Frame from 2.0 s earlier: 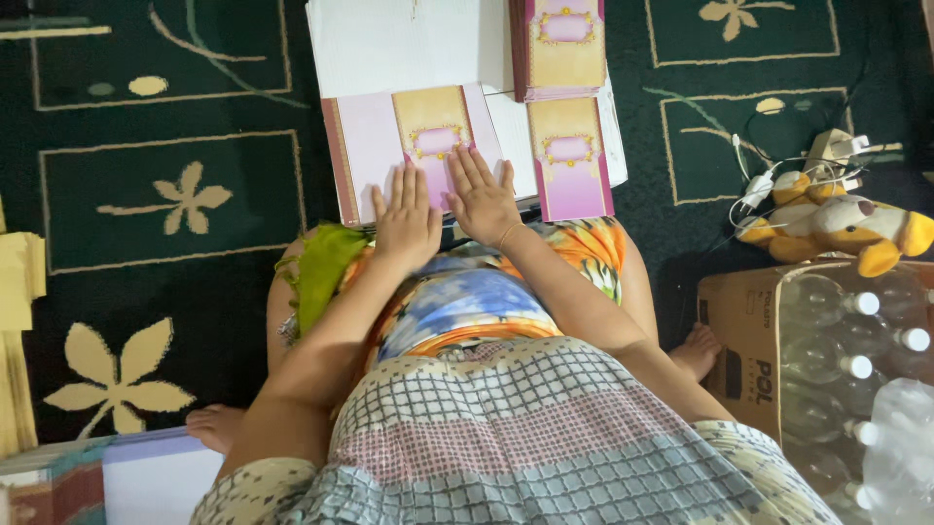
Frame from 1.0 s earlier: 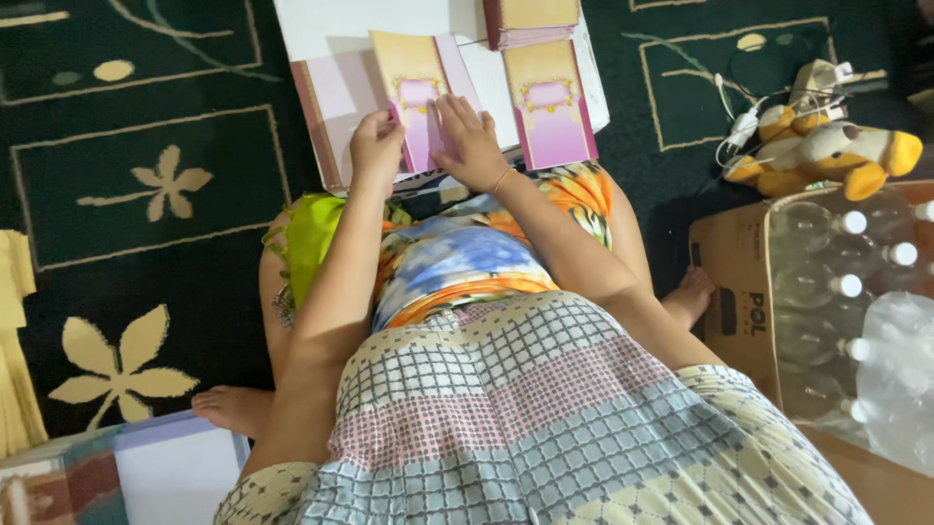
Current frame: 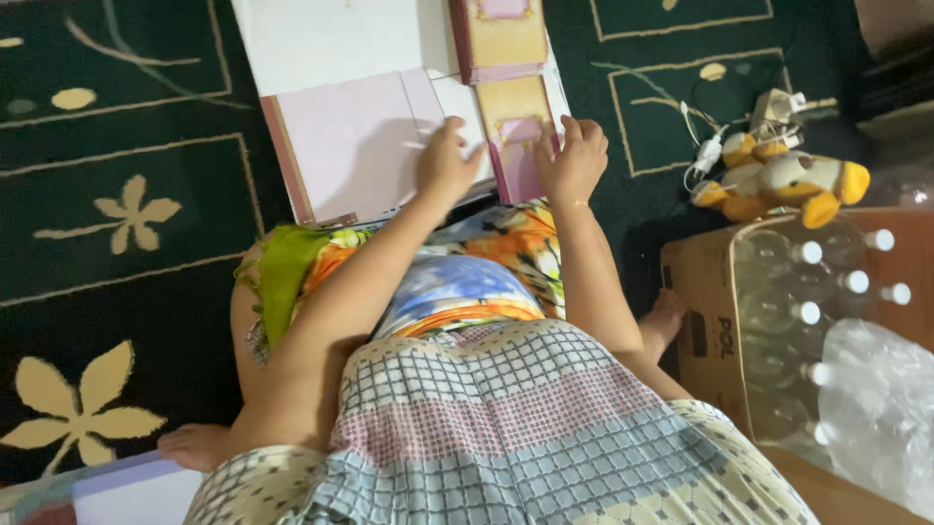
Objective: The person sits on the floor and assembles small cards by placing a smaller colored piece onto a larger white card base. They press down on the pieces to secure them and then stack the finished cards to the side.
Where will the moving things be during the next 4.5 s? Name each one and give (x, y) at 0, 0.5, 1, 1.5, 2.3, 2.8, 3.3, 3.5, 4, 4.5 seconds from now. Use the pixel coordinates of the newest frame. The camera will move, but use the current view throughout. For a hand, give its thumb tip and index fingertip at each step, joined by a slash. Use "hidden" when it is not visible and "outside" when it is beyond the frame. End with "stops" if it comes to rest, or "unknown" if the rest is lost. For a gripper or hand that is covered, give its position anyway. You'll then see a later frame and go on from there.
pink and gold folding card: (358, 146) (383, 150) (384, 152) (384, 146) (382, 148) (382, 151) (378, 159) (368, 157) (356, 158) (377, 145)
left hand: (481, 147)/(461, 124) (365, 158)/(309, 133) (367, 162)/(325, 126) (365, 161)/(326, 127) (365, 160)/(325, 127) (360, 161)/(326, 127) (357, 174)/(295, 149) (338, 172)/(283, 151) (313, 169)/(284, 166) (359, 142)/(366, 137)
right hand: (541, 144)/(564, 121) (425, 174)/(428, 147) (370, 123)/(374, 84) (402, 183)/(401, 144) (384, 148)/(385, 110) (410, 166)/(425, 119) (413, 159)/(417, 127) (421, 158)/(414, 130) (412, 171)/(415, 129) (412, 172)/(415, 132)

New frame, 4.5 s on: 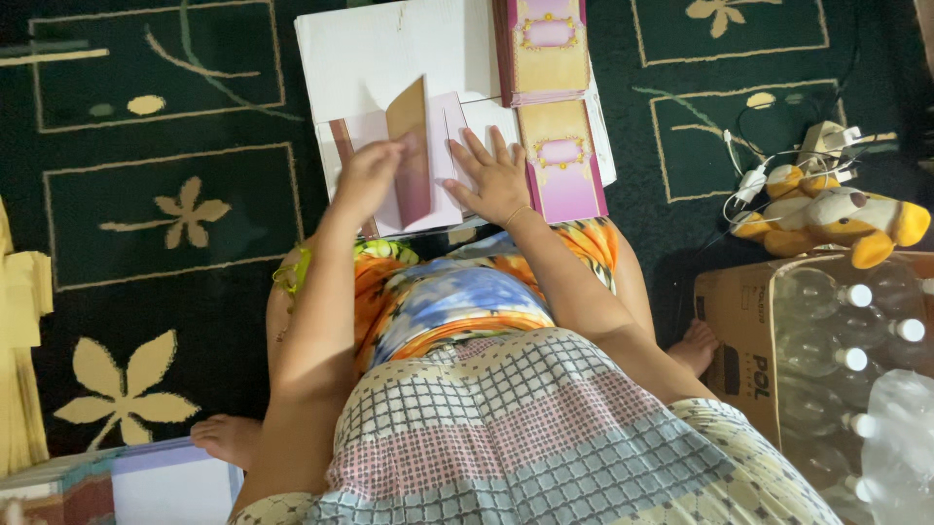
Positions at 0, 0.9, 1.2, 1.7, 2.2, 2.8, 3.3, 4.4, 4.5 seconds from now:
pink and gold folding card: (414, 156) (430, 163) (432, 160) (429, 162) (429, 160) (435, 162) (432, 160) (557, 161) (560, 156)
left hand: (398, 153)/(405, 148) (418, 179)/(407, 140) (420, 181)/(408, 141) (425, 173)/(405, 137) (429, 192)/(407, 158) (423, 156)/(402, 117) (438, 179)/(408, 156) (528, 167)/(520, 155) (533, 162)/(522, 149)
right hand: (446, 184)/(452, 144) (429, 165)/(432, 125) (442, 183)/(443, 148) (438, 173)/(441, 139) (436, 171)/(441, 137) (438, 172)/(441, 136) (437, 171)/(440, 135) (587, 172)/(602, 142) (588, 166)/(605, 140)

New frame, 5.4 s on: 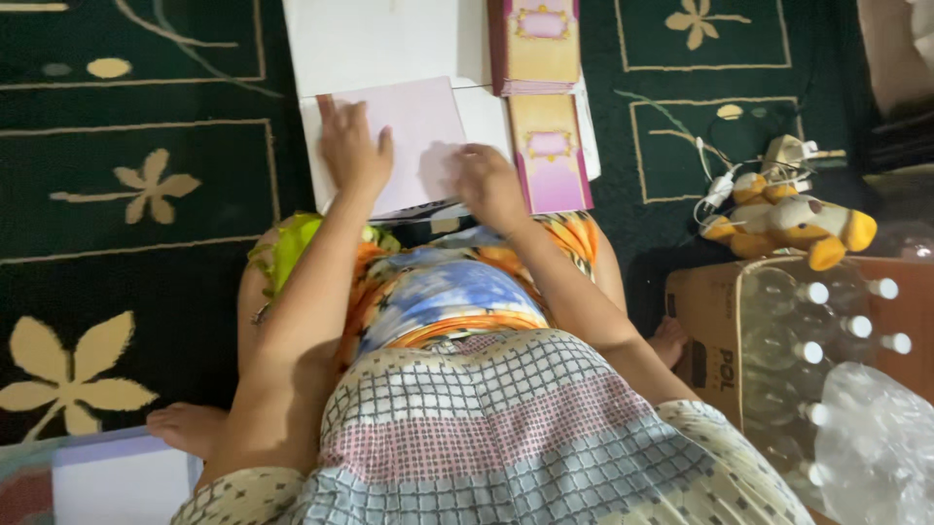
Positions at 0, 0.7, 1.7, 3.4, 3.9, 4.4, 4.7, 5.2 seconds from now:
pink and gold folding card: (400, 146) (376, 130) (359, 138) (418, 128) (415, 139) (412, 133) (414, 135) (426, 131)
left hand: (388, 130)/(366, 105) (375, 154)/(347, 113) (371, 155)/(343, 115) (415, 141)/(433, 135) (422, 159)/(416, 120) (425, 159)/(415, 119) (424, 156)/(414, 118) (420, 116)/(396, 79)
right hand: (453, 182)/(453, 161) (408, 191)/(404, 149) (388, 128)/(392, 93) (466, 162)/(463, 122) (437, 180)/(440, 146) (438, 180)/(440, 144) (432, 146)/(434, 111) (429, 129)/(435, 99)

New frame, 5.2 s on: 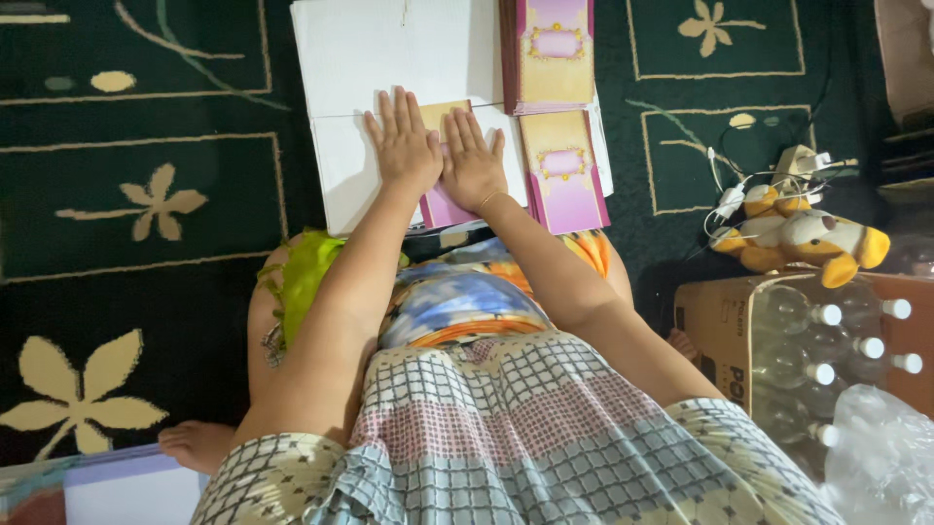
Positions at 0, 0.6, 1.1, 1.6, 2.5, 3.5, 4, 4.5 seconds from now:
pink and gold folding card: (445, 162) (442, 164) (441, 167) (488, 204) (559, 171) (560, 38) (550, 29) (537, 47)
thin stack of folded cards: (563, 174) (563, 174) (563, 174) (563, 174) (558, 175) (558, 44) (548, 34) (535, 51)
thick stack of folded cards: (552, 50) (552, 50) (552, 50) (552, 50) (552, 50) (552, 50) (552, 50) (529, 58)
left hand: (433, 132)/(408, 95) (434, 179)/(415, 143) (431, 142)/(404, 121) (458, 177)/(455, 165) (538, 207)/(515, 176) (508, 91)/(514, 43) (524, 75)/(503, 45) (510, 92)/(500, 98)
right hand: (443, 148)/(448, 116) (443, 151)/(450, 115) (451, 167)/(444, 138) (490, 204)/(543, 153) (579, 183)/(610, 181) (576, 86)/(603, 48) (571, 65)/(580, 53) (548, 83)/(565, 67)

